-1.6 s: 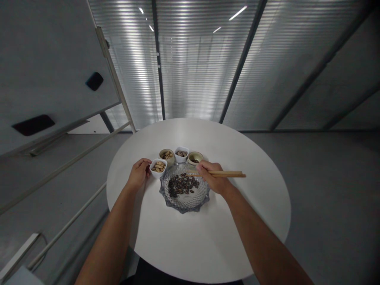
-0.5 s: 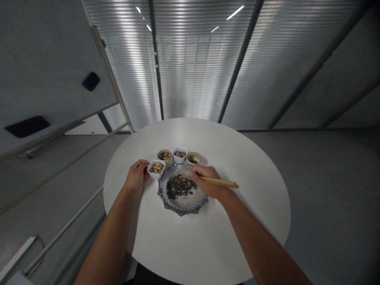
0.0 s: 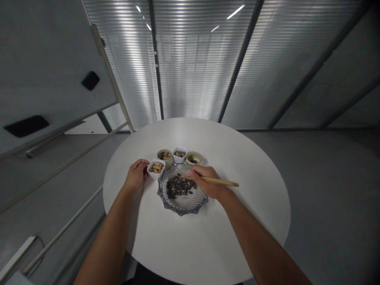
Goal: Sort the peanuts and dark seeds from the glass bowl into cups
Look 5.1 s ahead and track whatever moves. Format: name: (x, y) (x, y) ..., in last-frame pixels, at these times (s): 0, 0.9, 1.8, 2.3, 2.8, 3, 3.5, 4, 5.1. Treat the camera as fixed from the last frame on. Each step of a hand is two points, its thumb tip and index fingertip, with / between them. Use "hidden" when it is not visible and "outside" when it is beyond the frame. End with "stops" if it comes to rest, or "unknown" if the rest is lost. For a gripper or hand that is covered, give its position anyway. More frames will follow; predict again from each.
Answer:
pair of wooden chopsticks: (207, 180) (207, 175) (226, 170) (222, 173) (207, 176) (206, 175) (206, 174) (221, 166) (206, 175)
right hand: (189, 171)/(196, 181) (192, 165)/(194, 177) (221, 156)/(210, 165) (206, 158)/(204, 173) (193, 165)/(193, 179) (191, 166)/(192, 179) (196, 162)/(192, 177) (222, 150)/(206, 166) (195, 164)/(192, 179)

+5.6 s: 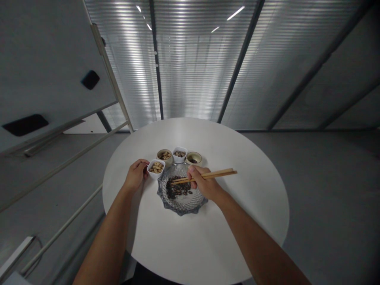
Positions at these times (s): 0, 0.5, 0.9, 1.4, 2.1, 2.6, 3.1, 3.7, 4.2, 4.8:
pair of wooden chopsticks: (202, 177) (204, 177) (205, 175) (207, 174) (211, 168) (212, 168) (210, 169) (208, 173) (209, 174) (207, 179)
right hand: (190, 167)/(189, 180) (190, 167)/(191, 181) (192, 165)/(191, 179) (194, 163)/(193, 177) (202, 155)/(200, 170) (199, 158)/(199, 172) (197, 159)/(197, 172) (193, 165)/(197, 177) (193, 165)/(196, 177) (190, 170)/(199, 183)

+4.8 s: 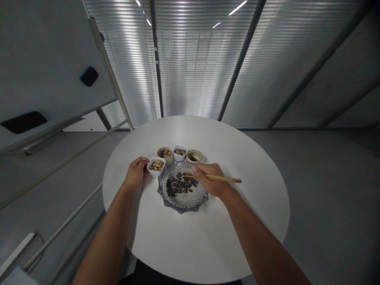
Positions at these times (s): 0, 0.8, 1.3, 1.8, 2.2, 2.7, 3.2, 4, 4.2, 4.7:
pair of wooden chopsticks: (210, 177) (210, 176) (211, 178) (210, 178) (214, 176) (229, 173) (222, 172) (213, 176) stops
right hand: (192, 168)/(202, 181) (193, 167)/(198, 180) (193, 167)/(199, 181) (192, 168)/(200, 182) (198, 164)/(198, 179) (219, 156)/(209, 166) (205, 160)/(205, 173) (195, 168)/(201, 181) stops

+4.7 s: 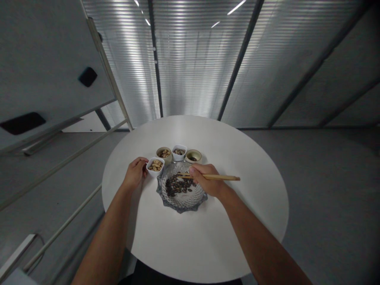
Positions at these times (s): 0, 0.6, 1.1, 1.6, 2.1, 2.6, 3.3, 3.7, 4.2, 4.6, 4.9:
pair of wooden chopsticks: (207, 177) (204, 180) (205, 184) (205, 181) (205, 179) (206, 179) (205, 173) stops
right hand: (189, 169)/(196, 180) (186, 175)/(189, 182) (184, 180)/(187, 184) (185, 176)/(189, 183) (186, 172)/(193, 183) (188, 170)/(192, 182) (188, 165)/(189, 177) (191, 161)/(189, 175) (197, 159)/(191, 174) stops

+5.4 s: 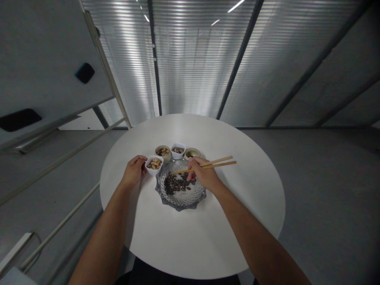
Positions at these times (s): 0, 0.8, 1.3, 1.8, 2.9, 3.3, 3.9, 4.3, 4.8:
pair of wooden chopsticks: (202, 166) (199, 170) (199, 170) (198, 171) (224, 161) (210, 166) stops
right hand: (188, 157)/(189, 168) (184, 162)/(185, 174) (186, 161)/(186, 173) (184, 162)/(185, 175) (212, 148)/(209, 159) (195, 158)/(197, 170) (190, 164)/(195, 175) (193, 159)/(196, 173) (194, 159)/(196, 173)

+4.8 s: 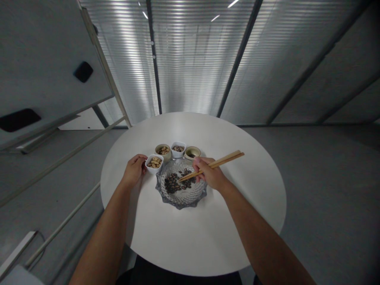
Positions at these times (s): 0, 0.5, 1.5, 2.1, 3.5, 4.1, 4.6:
pair of wooden chopsticks: (210, 166) (211, 165) (225, 168) (218, 165) (213, 164) (225, 158) (229, 160)
right hand: (195, 158)/(197, 172) (195, 158)/(200, 172) (212, 153)/(207, 165) (201, 155)/(203, 170) (197, 154)/(201, 172) (218, 141)/(211, 160) (221, 142)/(214, 156)

